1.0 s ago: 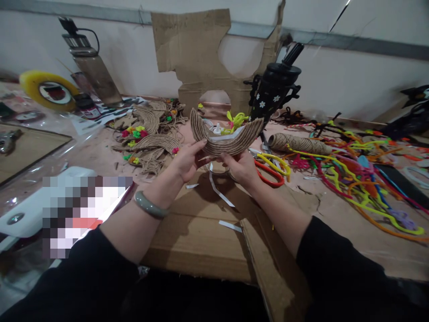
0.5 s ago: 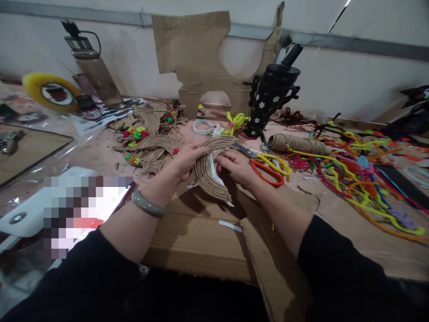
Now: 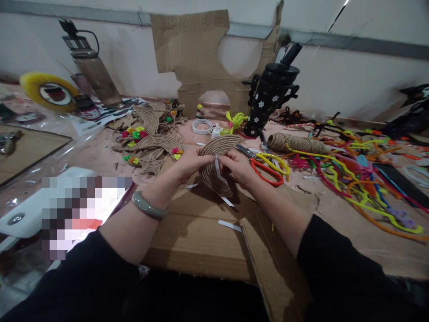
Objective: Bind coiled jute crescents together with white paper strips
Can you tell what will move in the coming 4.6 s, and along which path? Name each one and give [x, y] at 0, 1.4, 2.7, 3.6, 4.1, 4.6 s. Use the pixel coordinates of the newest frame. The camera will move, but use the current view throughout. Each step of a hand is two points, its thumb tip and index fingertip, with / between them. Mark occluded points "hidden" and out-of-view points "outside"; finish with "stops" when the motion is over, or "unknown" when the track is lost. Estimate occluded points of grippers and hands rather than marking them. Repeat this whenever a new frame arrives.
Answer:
coiled jute crescent: [212, 164] [208, 154] [208, 152] [213, 159] stops
white paper strip: [219, 169] [215, 159] [214, 155] [220, 165] stops
left hand: [219, 161]/[218, 159] [212, 153]/[212, 148] [213, 152]/[213, 149] [223, 153]/[219, 157] [223, 155]/[219, 160] [220, 152]/[218, 157]

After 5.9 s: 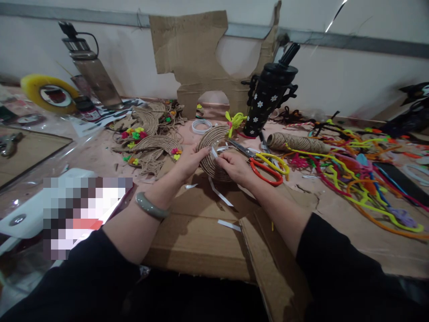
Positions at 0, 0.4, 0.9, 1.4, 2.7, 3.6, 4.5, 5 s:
coiled jute crescent: [208, 153] [208, 153] [206, 151] [203, 149] [209, 156] [210, 162] stops
white paper strip: [214, 154] [214, 153] [214, 157] [211, 153] [217, 163] [218, 166] stops
left hand: [214, 149]/[214, 150] [217, 157]/[215, 154] [215, 156]/[214, 153] [212, 152]/[211, 150] [216, 155]/[216, 156] [217, 159]/[218, 159] stops
right hand: [216, 158]/[221, 167] [215, 159]/[222, 167] [217, 156]/[223, 166] [216, 158]/[220, 168] [221, 156]/[216, 154] stops

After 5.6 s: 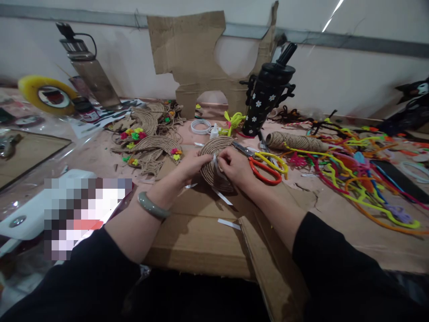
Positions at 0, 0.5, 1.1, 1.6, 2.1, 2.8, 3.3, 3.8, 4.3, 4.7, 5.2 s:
coiled jute crescent: [209, 159] [210, 161] [214, 154] stops
white paper strip: [216, 164] [218, 167] hidden hidden hidden [211, 169] [209, 174] stops

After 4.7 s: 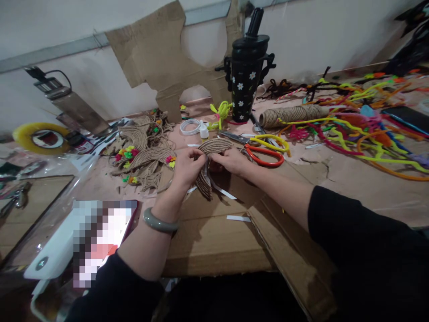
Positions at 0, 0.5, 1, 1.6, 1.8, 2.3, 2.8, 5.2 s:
coiled jute crescent: [208, 151] [209, 151] [209, 151] [209, 151] [210, 148] [213, 144] [211, 145] [221, 124]
white paper strip: [206, 174] [207, 174] [207, 174] [207, 174] [207, 168] [207, 166] [206, 166] [218, 139]
left hand: [204, 157]/[205, 158] [205, 158]/[205, 157] [204, 157]/[204, 158] [204, 158]/[205, 157] [204, 156]/[205, 155] [203, 150]/[203, 150] [201, 148]/[202, 151] unknown
right hand: [210, 157]/[212, 164] [210, 157]/[212, 162] [210, 157]/[211, 163] [211, 157]/[211, 165] [210, 155]/[211, 163] [209, 151]/[208, 159] [207, 153]/[208, 161] [229, 125]/[226, 139]

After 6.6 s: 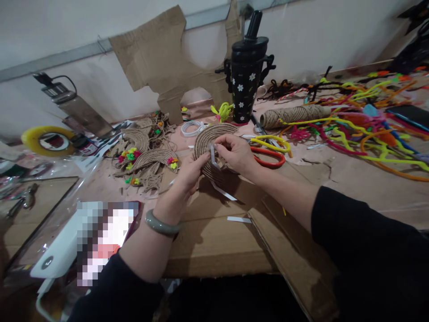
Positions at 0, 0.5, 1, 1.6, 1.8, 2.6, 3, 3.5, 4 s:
coiled jute crescent: [206, 143] [189, 142] [180, 141] [187, 141] [192, 139] [177, 142] [180, 139] [202, 144] [202, 144]
white paper strip: [212, 155] [204, 155] [201, 154] [203, 152] [207, 159] [203, 148] [212, 146] [213, 148] [215, 146]
left hand: [213, 153]/[213, 155] [198, 146]/[197, 148] [190, 144]/[188, 148] [200, 148]/[195, 146] [205, 151]/[200, 149] [190, 147]/[185, 144] [194, 144]/[191, 142] [212, 152]/[210, 151] [214, 155]/[212, 152]
right hand: [215, 146]/[213, 148] [211, 157]/[209, 159] [213, 161]/[213, 163] [210, 155]/[206, 149] [209, 159]/[205, 159] [215, 152]/[216, 156] [221, 141]/[219, 137] [210, 152]/[213, 155] [211, 151]/[217, 156]

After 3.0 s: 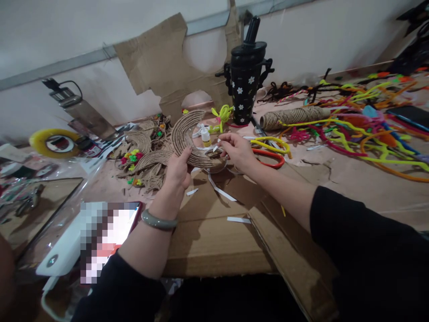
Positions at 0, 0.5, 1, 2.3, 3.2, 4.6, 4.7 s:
coiled jute crescent: [181, 140] [202, 145] [202, 145] [206, 149] stops
white paper strip: [212, 148] [213, 150] [215, 148] [214, 156] stops
left hand: [195, 146]/[192, 143] [212, 154]/[210, 152] [214, 157]/[212, 154] [214, 156]/[211, 156] stops
right hand: [221, 143]/[219, 139] [211, 153]/[214, 156] [211, 152]/[217, 158] [211, 154]/[216, 156] stops

